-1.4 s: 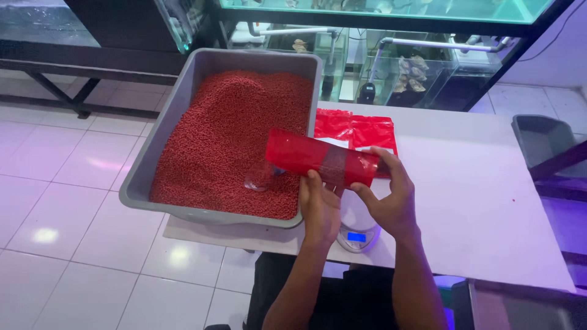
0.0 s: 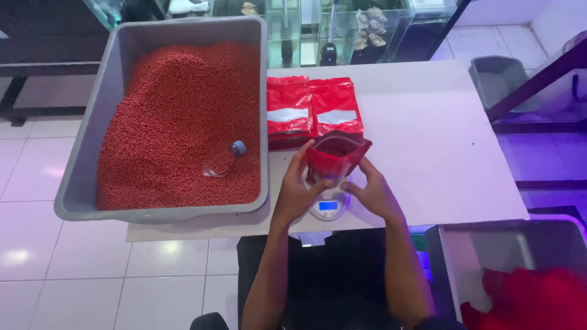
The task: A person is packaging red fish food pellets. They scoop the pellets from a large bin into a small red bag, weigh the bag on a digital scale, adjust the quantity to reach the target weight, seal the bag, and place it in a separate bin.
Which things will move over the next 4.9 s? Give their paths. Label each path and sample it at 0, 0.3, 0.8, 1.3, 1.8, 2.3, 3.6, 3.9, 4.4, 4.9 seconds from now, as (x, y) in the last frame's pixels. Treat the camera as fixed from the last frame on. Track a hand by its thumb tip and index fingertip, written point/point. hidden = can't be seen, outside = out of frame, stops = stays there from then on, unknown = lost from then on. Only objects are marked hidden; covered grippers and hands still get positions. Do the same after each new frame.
red pouch filled with pellets: (334, 159) (334, 161) (333, 160) (331, 162) (298, 153) (275, 148) (312, 152) (330, 158) stops
left hand: (335, 185)/(311, 142) (330, 186)/(308, 143) (333, 189)/(309, 143) (337, 182)/(319, 152) (299, 169)/(281, 147) (268, 163)/(264, 141) (305, 168)/(291, 138) (323, 177)/(314, 145) (316, 177)/(309, 141) (326, 182)/(309, 144)
right hand: (334, 185)/(347, 150) (369, 162)/(347, 148) (364, 164)/(348, 153) (336, 184)/(337, 164) (322, 190)/(354, 140) (309, 183)/(344, 127) (316, 192)/(327, 161) (326, 194)/(336, 170) (336, 178)/(344, 155) (343, 175)/(344, 157)

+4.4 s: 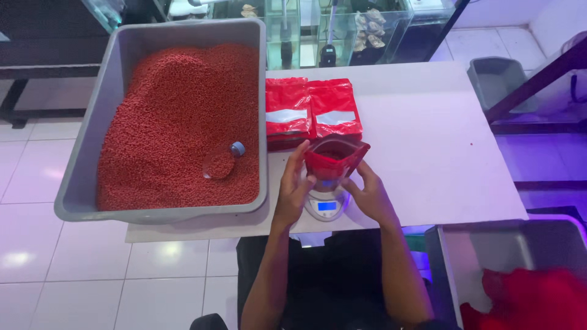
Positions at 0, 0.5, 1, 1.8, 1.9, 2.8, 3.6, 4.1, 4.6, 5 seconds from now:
red pouch filled with pellets: (333, 162) (332, 162) (332, 162) (328, 161) (321, 157) (277, 143) (276, 140) (314, 148) (332, 165) (332, 165)
left hand: (315, 177)/(307, 142) (325, 182)/(307, 144) (331, 187)/(309, 144) (331, 183)/(317, 155) (325, 181)/(310, 158) (270, 156)/(264, 135) (269, 152)/(262, 135) (319, 169)/(302, 144) (334, 185)/(319, 152) (329, 190)/(308, 143)
right hand: (335, 178)/(342, 155) (342, 175)/(343, 157) (339, 177)/(342, 158) (333, 187)/(341, 159) (329, 192)/(338, 158) (307, 175)/(338, 119) (308, 171)/(329, 122) (320, 190)/(334, 151) (323, 192)/(335, 170) (346, 175)/(348, 150)

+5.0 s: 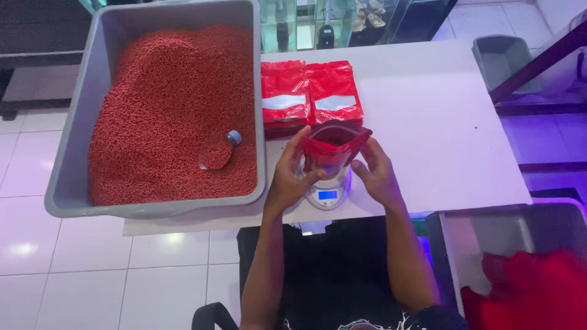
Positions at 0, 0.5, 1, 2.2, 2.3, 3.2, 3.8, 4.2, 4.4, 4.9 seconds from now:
red pouch filled with pellets: (332, 150) (333, 149) (345, 149) (406, 173) stops
left hand: (330, 176)/(307, 127) (336, 177)/(315, 130) (345, 174)/(333, 149) (396, 169)/(408, 161) (402, 169)/(412, 159) (414, 166)/(417, 160) (408, 166)/(411, 160) (401, 161)/(399, 157) (400, 160)/(401, 157) (413, 166)/(414, 162)
right hand: (347, 161)/(349, 134) (344, 161)/(347, 137) (359, 154)/(357, 149) (419, 169)/(423, 163) (419, 171)/(423, 161) (414, 165)/(419, 162) (420, 170)/(428, 165) (429, 168)/(437, 167) (429, 169)/(436, 169) (410, 166)/(416, 162)

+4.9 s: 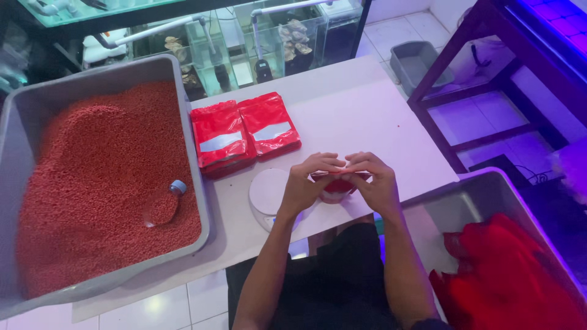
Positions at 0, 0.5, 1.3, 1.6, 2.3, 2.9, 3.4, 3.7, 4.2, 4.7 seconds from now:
red pouch filled with pellets: (338, 186) (337, 185) (336, 183) (365, 180) (487, 239) (474, 247) (472, 252) (483, 247) hidden hidden
left hand: (341, 176)/(340, 173) (328, 175)/(327, 172) (333, 193)/(327, 158) (360, 189)/(360, 158) (472, 242)/(479, 224) (457, 243)/(461, 233) (459, 255)/(451, 230) (474, 230)/(473, 206) (388, 178)/(384, 156) (287, 171)/(283, 158)
right hand: (340, 177)/(344, 172) (352, 177)/(359, 174) (348, 190)/(349, 170) (375, 186)/(378, 169) (506, 244)/(504, 238) (491, 256)/(483, 248) (477, 258)/(480, 247) (474, 236)/(509, 218) (394, 189)/(410, 159) (298, 156)/(292, 145)

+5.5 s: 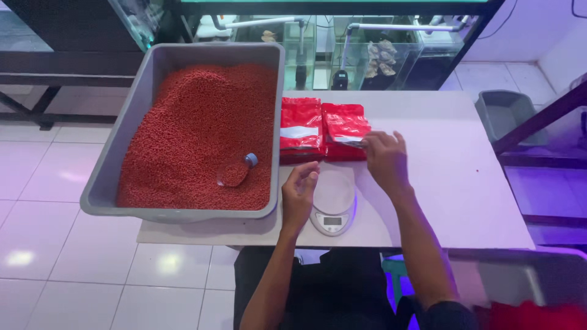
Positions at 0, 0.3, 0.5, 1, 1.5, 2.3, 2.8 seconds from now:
empty red pouch with clear window: (348, 126) (360, 162) (367, 165) (340, 139) (323, 156) (330, 165) (342, 163)
left hand: (315, 174)/(315, 162) (330, 175)/(307, 145) (332, 175)/(332, 165) (345, 181)/(331, 185) (359, 195)/(335, 196) (345, 195)/(337, 180) (349, 190)/(336, 165)
right hand: (363, 141)/(364, 143) (409, 156)/(402, 166) (421, 145)/(406, 159) (331, 197)/(342, 175) (333, 201)/(332, 184) (351, 190)/(346, 191) (358, 177)/(359, 188)

